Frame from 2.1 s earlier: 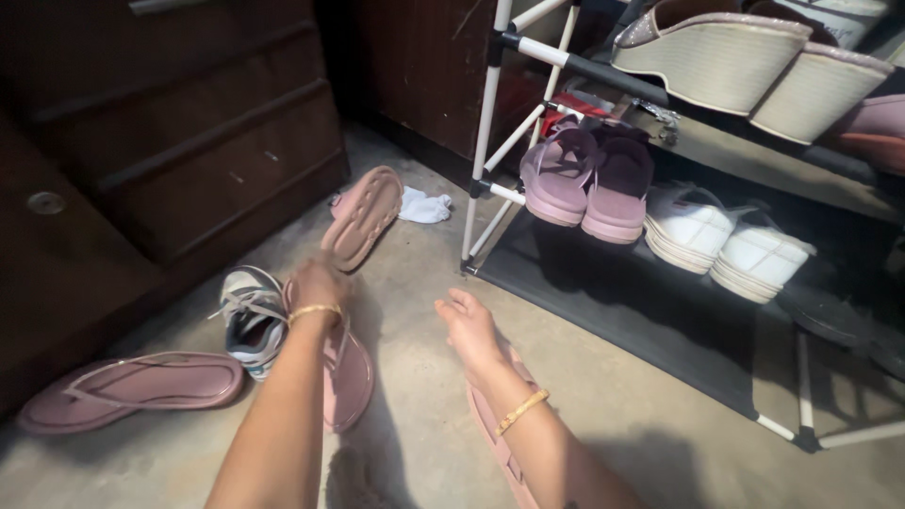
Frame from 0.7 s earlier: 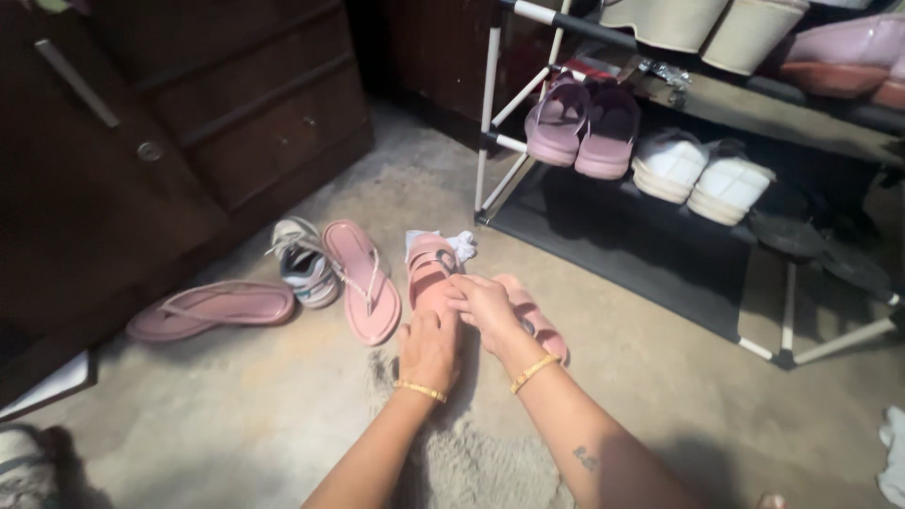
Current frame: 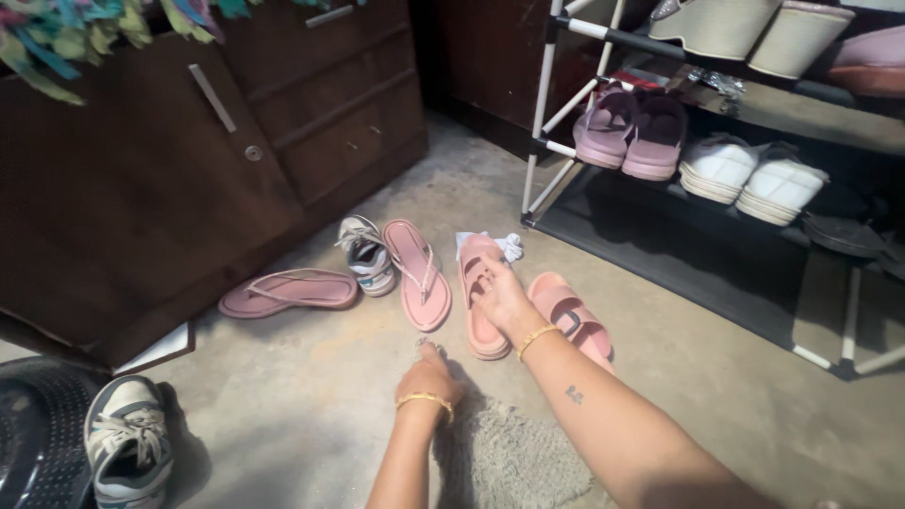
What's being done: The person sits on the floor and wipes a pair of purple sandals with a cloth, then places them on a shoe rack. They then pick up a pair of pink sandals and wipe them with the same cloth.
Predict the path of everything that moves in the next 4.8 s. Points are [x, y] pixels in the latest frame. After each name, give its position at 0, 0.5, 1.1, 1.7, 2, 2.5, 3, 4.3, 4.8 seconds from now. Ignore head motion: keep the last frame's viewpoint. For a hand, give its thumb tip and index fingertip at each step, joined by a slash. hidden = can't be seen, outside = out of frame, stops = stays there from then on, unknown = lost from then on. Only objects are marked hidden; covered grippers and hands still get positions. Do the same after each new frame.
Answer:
pink buckle sandal: [482, 294] [485, 256] [539, 216] [539, 226] [551, 237] [565, 236] [614, 243] [697, 306] [638, 304]
fluffy grey cloth: [502, 450] [469, 363] [463, 274] [491, 333] [540, 371] [517, 376] [575, 400] [460, 354] [588, 404]
left hand: [459, 381]/[427, 355] [418, 288]/[412, 262] [596, 258]/[531, 212] [522, 268]/[510, 239] [506, 271]/[502, 243] [592, 283]/[577, 265] [553, 299]/[550, 301] [627, 297]/[572, 220] [555, 286]/[514, 259]
right hand: [484, 253]/[486, 255] [545, 224]/[531, 229] [646, 234]/[623, 256] [676, 259]/[643, 271] [666, 268]/[613, 252] [680, 250]/[613, 243] [818, 263]/[662, 186] [648, 317]/[625, 251] [724, 282]/[638, 256]

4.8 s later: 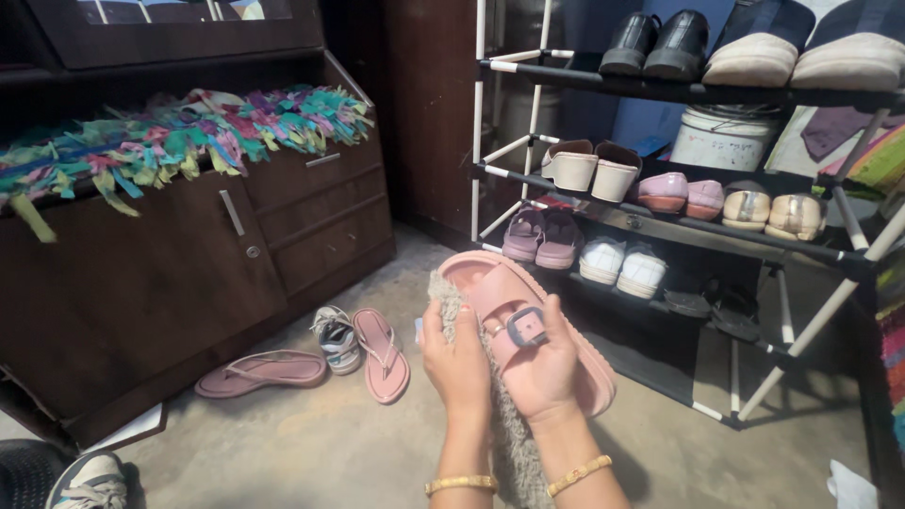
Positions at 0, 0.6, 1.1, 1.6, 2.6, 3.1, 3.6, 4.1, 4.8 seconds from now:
pink buckle sandal: [520, 322] [504, 311] [511, 311] [514, 318] [527, 317] [530, 310] [521, 323] [489, 302] [447, 312]
fluffy grey cloth: [502, 403] [458, 378] [425, 328] [439, 349] [429, 359] [444, 385] [446, 404] [474, 380] [454, 415]
left hand: [463, 308]/[441, 296] [421, 284]/[415, 271] [448, 284]/[441, 271] [444, 281]/[437, 264] [438, 299]/[433, 283] [443, 316]/[453, 293] [450, 330]/[453, 314] [447, 293]/[437, 280] [386, 306]/[392, 310]
right hand: [557, 299]/[514, 290] [553, 297]/[479, 270] [547, 300]/[484, 283] [535, 319]/[475, 293] [486, 315]/[479, 316] [513, 304]/[505, 299] [557, 291]/[532, 287] [558, 280]/[514, 281] [515, 301]/[459, 282]

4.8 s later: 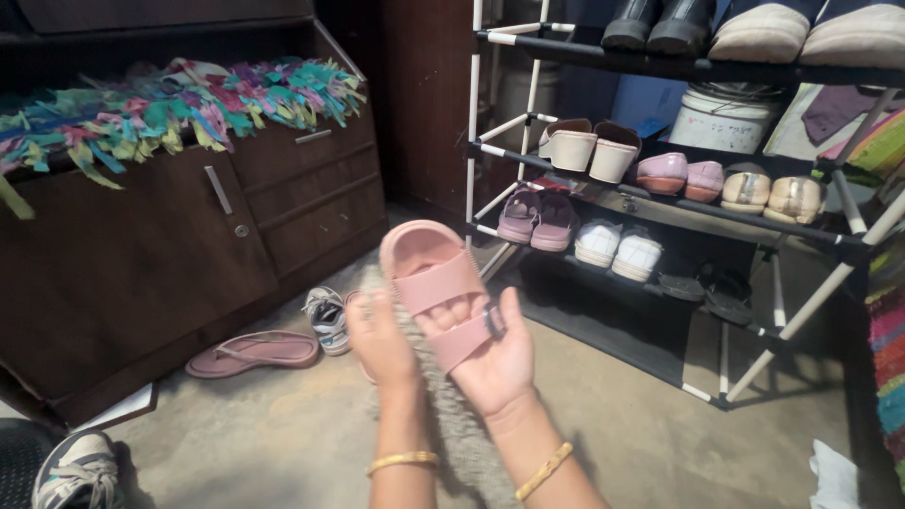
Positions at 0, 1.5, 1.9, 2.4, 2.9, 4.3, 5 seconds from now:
pink buckle sandal: [445, 300] [491, 314] [515, 307] [474, 306] [511, 297] [504, 303] [489, 330]
fluffy grey cloth: [450, 403] [470, 399] [493, 396] [449, 377] [498, 414] [474, 377] [434, 384]
left hand: [383, 292]/[389, 296] [402, 290]/[411, 290] [457, 299]/[467, 299] [404, 298]/[413, 301] [455, 300]/[462, 309] [454, 287]/[462, 290] [417, 288]/[426, 295]
right hand: [515, 290]/[458, 269] [456, 309]/[436, 292] [526, 277]/[482, 261] [499, 300]/[451, 269] [534, 274]/[488, 255] [516, 275]/[463, 269] [453, 311]/[418, 313]

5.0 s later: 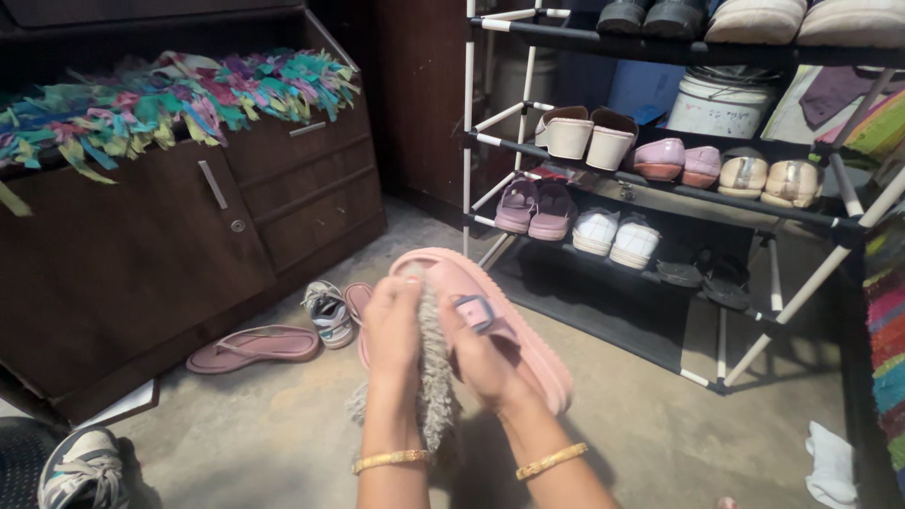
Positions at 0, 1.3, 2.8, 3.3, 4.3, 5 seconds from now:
pink buckle sandal: [484, 320] [468, 301] [480, 282] [522, 312] [432, 308] [434, 293]
fluffy grey cloth: [430, 375] [441, 358] [466, 387] [478, 402] [417, 374] [415, 370]
left hand: [411, 280]/[421, 286] [401, 289]/[413, 293] [484, 295]/[444, 278] [491, 321]/[467, 272] [377, 305]/[354, 296] [386, 302]/[359, 287]
right hand: [447, 301]/[413, 305] [509, 275]/[455, 259] [535, 261]/[464, 255] [486, 277]/[464, 274] [500, 270]/[492, 259] [478, 301]/[453, 284]

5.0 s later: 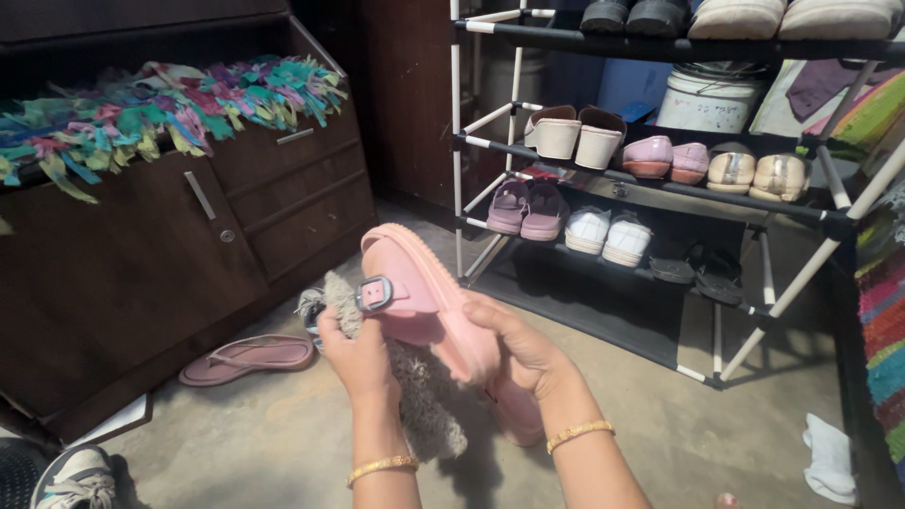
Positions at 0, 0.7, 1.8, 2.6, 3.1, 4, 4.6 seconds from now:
pink buckle sandal: [424, 301] [430, 277] [423, 274] [443, 270] [470, 244] [459, 246] [451, 260]
fluffy grey cloth: [407, 379] [426, 358] [461, 407] [469, 380] [459, 372] [476, 386] [465, 386]
left hand: [376, 312]/[349, 297] [424, 295]/[413, 265] [400, 266]/[388, 256] [444, 278]/[434, 268] [497, 300]/[491, 287] [477, 299]/[466, 268] [458, 296]/[461, 285]
right hand: [468, 309]/[444, 292] [447, 318]/[455, 277] [451, 339]/[450, 282] [469, 320]/[468, 275] [511, 287]/[501, 258] [521, 272]/[492, 276] [501, 283]/[479, 281]

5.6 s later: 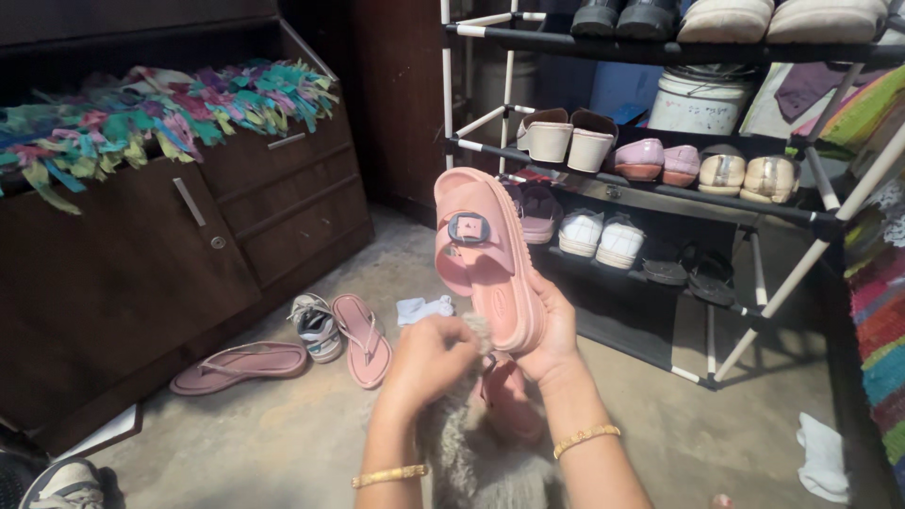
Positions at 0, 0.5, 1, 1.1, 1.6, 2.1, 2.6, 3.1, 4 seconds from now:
pink buckle sandal: [484, 257] [436, 286] [421, 279] [432, 271] [489, 309] [510, 307] [506, 323] [486, 325] [493, 303]
fluffy grey cloth: [464, 424] [417, 386] [442, 387] [457, 390] [423, 382] [429, 378] [433, 414] [410, 365] [475, 425]
left hand: [470, 347]/[470, 341] [428, 312]/[411, 292] [450, 305]/[422, 297] [475, 312]/[447, 296] [352, 278]/[343, 289] [418, 305]/[407, 294] [428, 352]/[441, 329] [400, 327]/[403, 310] [494, 337]/[467, 320]
right hand: [535, 272]/[503, 268] [504, 286]/[468, 289] [493, 272]/[472, 280] [479, 278]/[460, 277] [491, 279]/[492, 297] [455, 303]/[460, 319] [497, 282]/[500, 300] [486, 298]/[478, 287] [509, 279]/[484, 275]

